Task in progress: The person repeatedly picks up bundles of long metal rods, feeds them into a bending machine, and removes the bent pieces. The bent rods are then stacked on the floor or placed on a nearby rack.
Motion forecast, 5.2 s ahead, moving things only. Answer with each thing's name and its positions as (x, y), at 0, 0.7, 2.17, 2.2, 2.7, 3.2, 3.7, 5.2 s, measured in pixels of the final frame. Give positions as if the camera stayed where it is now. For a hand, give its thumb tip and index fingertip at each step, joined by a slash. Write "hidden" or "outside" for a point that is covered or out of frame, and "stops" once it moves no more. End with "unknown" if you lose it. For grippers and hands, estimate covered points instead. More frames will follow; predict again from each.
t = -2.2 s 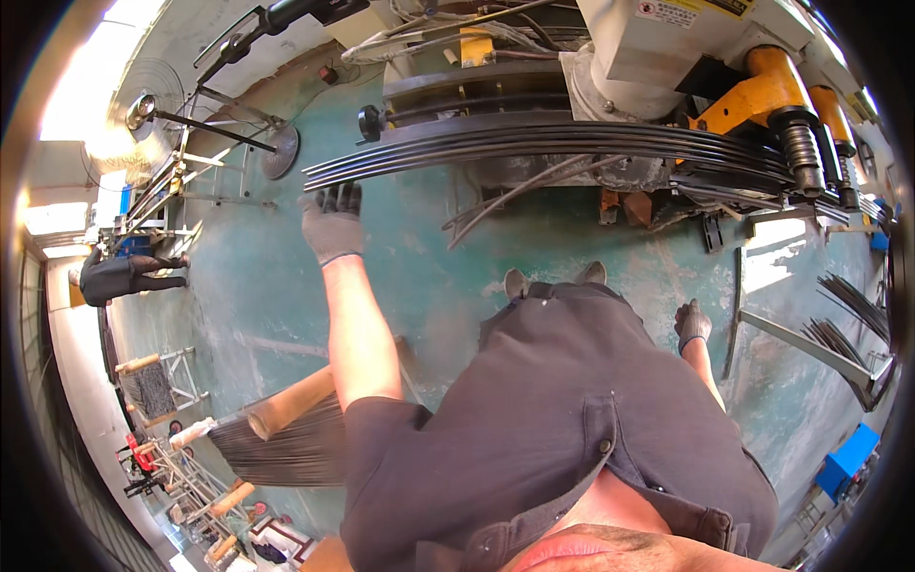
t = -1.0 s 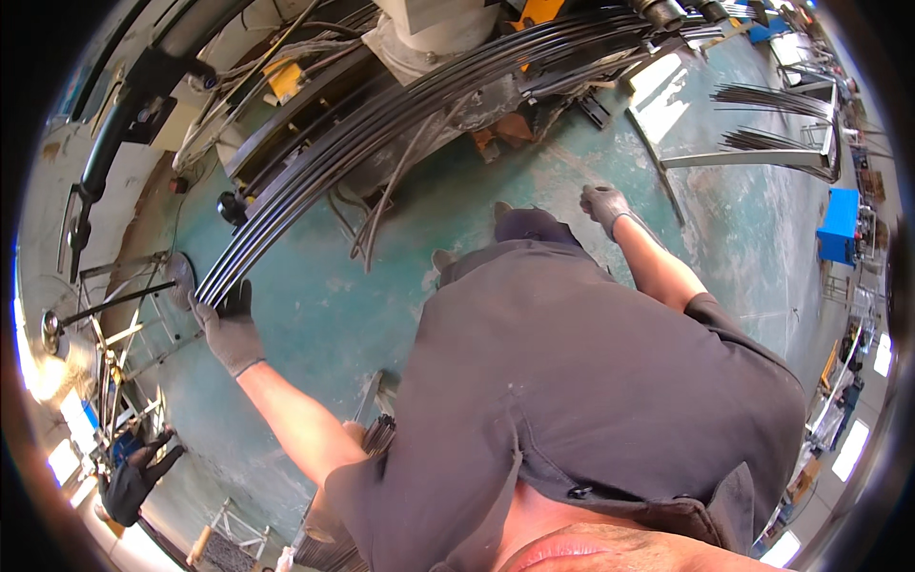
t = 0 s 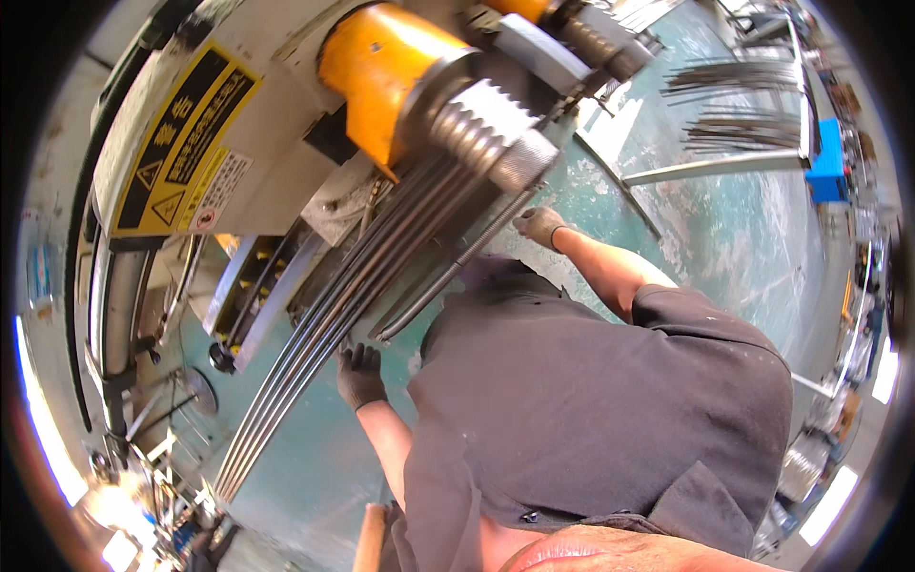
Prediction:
bundle of long dark metal rods: (508, 136) (508, 136) (559, 116) (554, 117) (546, 116) (540, 117) (551, 107) (565, 118)
left hand: (344, 354)/(350, 346) (318, 353)/(326, 338) unknown
right hand: (516, 222)/(522, 227) (573, 148)/(566, 142) (532, 47)/(527, 37) (528, 49)/(523, 39) (518, 52)/(515, 46) (526, 57)/(520, 49) (530, 59)/(528, 50) (527, 75)/(516, 73)

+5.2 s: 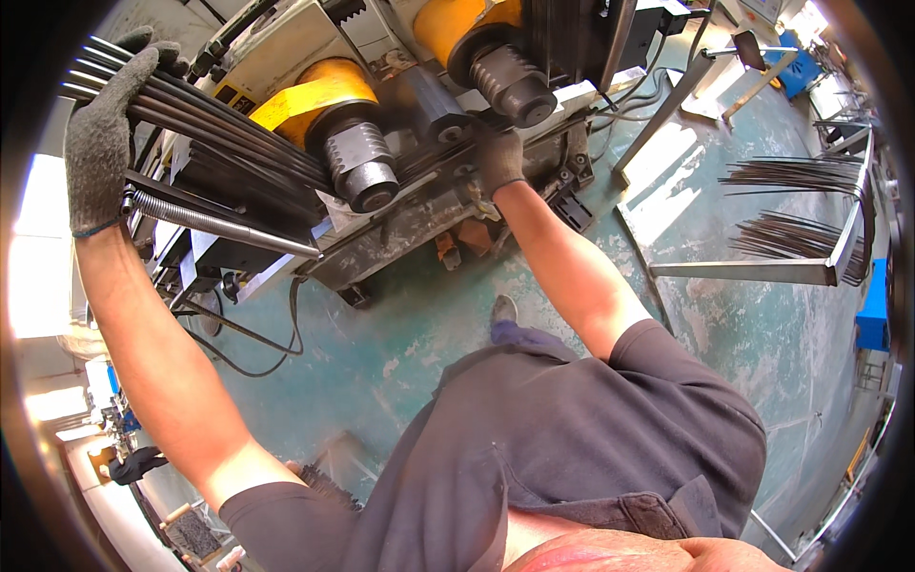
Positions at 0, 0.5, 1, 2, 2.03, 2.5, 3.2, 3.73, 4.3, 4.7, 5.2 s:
bundle of long dark metal rods: (455, 160) (523, 178) (816, 325) hidden hidden hidden hidden hidden hidden hidden hidden
bundle of long dark metal rods: hidden hidden hidden hidden hidden hidden hidden hidden (300, 530) (299, 532) (325, 527)
left hand: (134, 75)/(156, 51) (83, 189)/(86, 153) (568, 341)/(583, 328) (551, 406)/(549, 400) (539, 417)/(538, 410) (385, 565)/(381, 563) outside outside outside (328, 551)/(326, 552) (315, 515)/(316, 514)
right hand: (470, 121)/(468, 119) (504, 147)/(506, 143) (824, 284)/(823, 284) (703, 310)/(707, 303) (684, 318)/(686, 311) (449, 369)/(447, 353) (322, 493)/(305, 479) (331, 492)/(329, 485) (315, 509)/(316, 499) (323, 513)/(328, 499) (433, 482)/(434, 483)

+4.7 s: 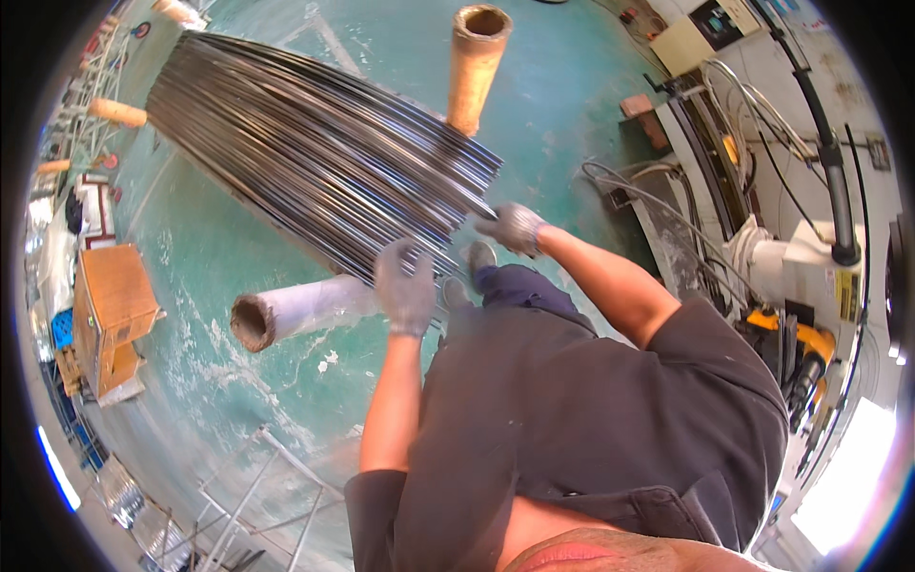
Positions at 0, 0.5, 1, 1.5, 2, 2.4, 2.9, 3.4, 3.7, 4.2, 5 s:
bundle of long dark metal rods: (375, 154) (456, 237) (664, 331) (735, 330) (765, 340) (767, 356) (777, 374) (798, 388) (797, 389) (799, 374) (834, 340)
left hand: (411, 254)/(404, 248) (456, 204)/(465, 209) (687, 218)/(686, 212) (807, 237)/(805, 225) (773, 205)/(771, 213) (786, 254)/(784, 259) (780, 219)/(778, 222) (778, 237)/(778, 242) (782, 248)/(779, 251) (781, 237)/(779, 246) (710, 71)/(709, 76)
right hand: (480, 227)/(499, 231) (640, 411)/(649, 417) (701, 426)/(704, 421) (739, 414)/(737, 406) (780, 401)/(780, 400) (778, 394)/(776, 389) (783, 404)/(776, 389) (755, 411)/(748, 404) (737, 406)/(732, 397) (710, 395)/(705, 388) (671, 376)/(665, 375)

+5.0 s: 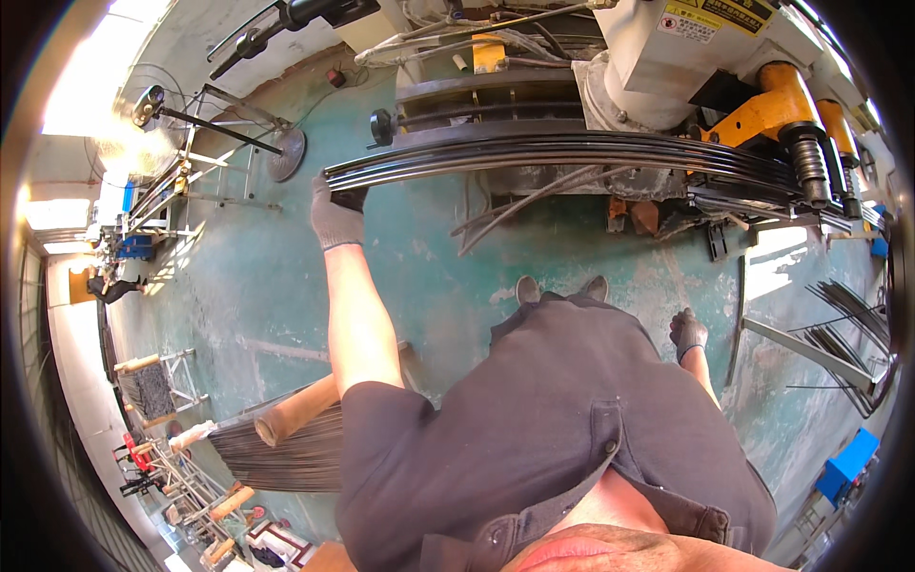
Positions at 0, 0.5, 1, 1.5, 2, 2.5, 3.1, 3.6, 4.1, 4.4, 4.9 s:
bundle of long dark metal rods: (783, 174) (783, 182) (819, 176) (809, 183) (809, 183) (809, 183) (823, 195) (827, 200) (819, 193) (819, 195) (810, 194)
left hand: (315, 179)/(328, 166) (325, 177)/(328, 162) (309, 199)/(327, 180) (563, 248)/(561, 240) (559, 208)/(564, 208) (551, 194)/(558, 194) (599, 57)/(568, 41) unknown
right hand: (686, 307)/(679, 313) (686, 308)/(678, 314) (679, 277)/(675, 285) (708, 268)/(708, 276) (711, 291)/(705, 303) (776, 250)/(769, 251) (821, 184)/(809, 176) (814, 162)/(810, 156) (816, 164)/(812, 158) (815, 162)/(811, 157) (807, 156)/(803, 151)

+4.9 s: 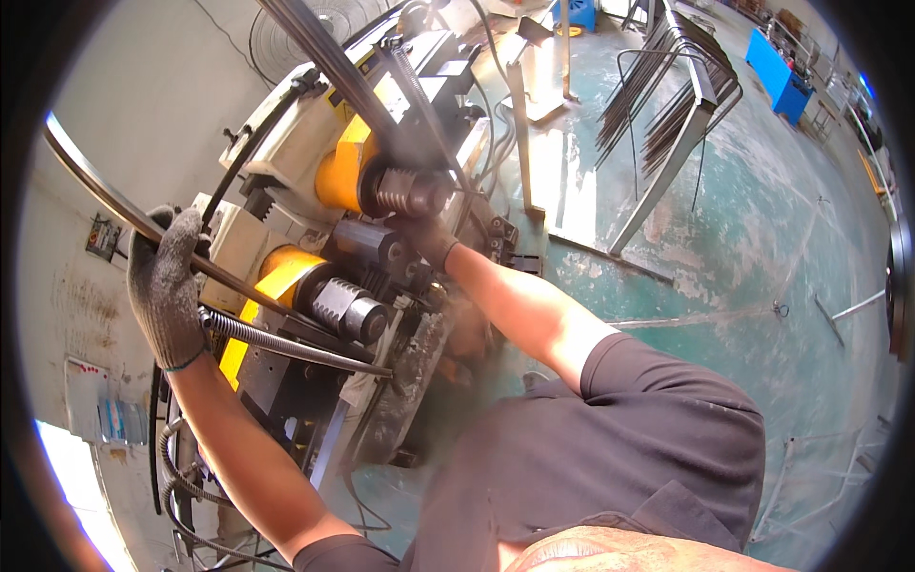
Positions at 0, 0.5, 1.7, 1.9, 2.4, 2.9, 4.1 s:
bundle of long dark metal rods: (406, 269) (412, 270) (413, 265) (412, 262) (415, 265) (634, 216) hidden
left hand: (187, 217)/(179, 214) (188, 213)/(181, 214) (123, 285)/(124, 255) (117, 293)/(123, 258) (123, 297)/(130, 270) (454, 417)/(438, 392) (621, 354)/(612, 356)
right hand: (389, 224)/(391, 217) (391, 225)/(392, 218) (401, 239)/(399, 241) (401, 241)/(399, 244) (396, 252)/(394, 255) (617, 197)/(613, 200) (683, 193)/(683, 191)

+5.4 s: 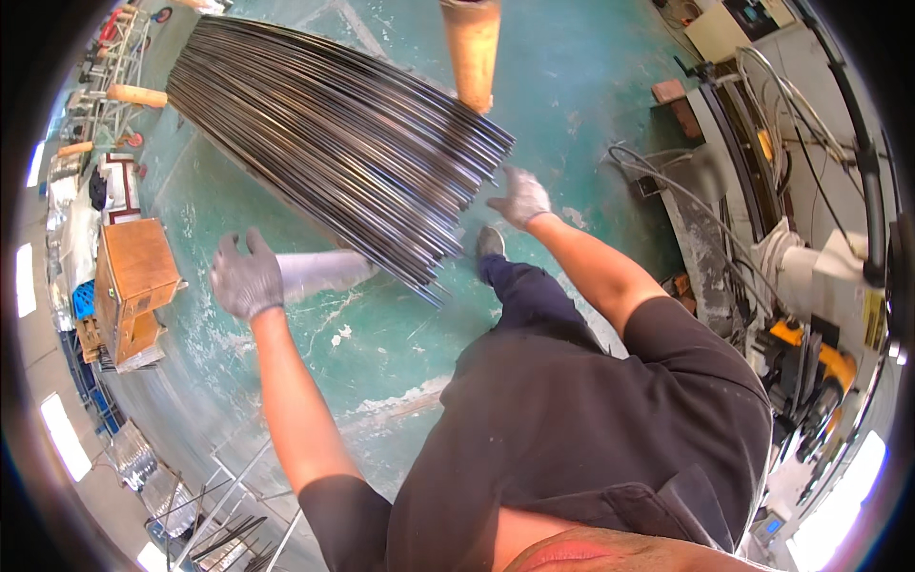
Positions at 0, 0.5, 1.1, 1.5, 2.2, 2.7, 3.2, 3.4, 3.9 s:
bundle of long dark metal rods: hidden hidden hidden (332, 129) (367, 145) (512, 243) (743, 356) (780, 370) (799, 365)
left hand: (249, 236)/(229, 240) (246, 247)/(237, 251) (247, 247)/(240, 251) (298, 228)/(293, 223) (424, 188)/(433, 196) (539, 236)/(543, 238) (781, 309)/(783, 306) (834, 284)/(832, 275) (810, 198)/(811, 202)
right hand: (495, 200)/(511, 167) (448, 171)/(466, 157) (449, 170)/(458, 162) (419, 170)/(435, 183) (527, 289)/(544, 291) (668, 440)/(668, 440) (727, 402)/(728, 394) (750, 421)/(750, 413) (782, 428)/(784, 422)

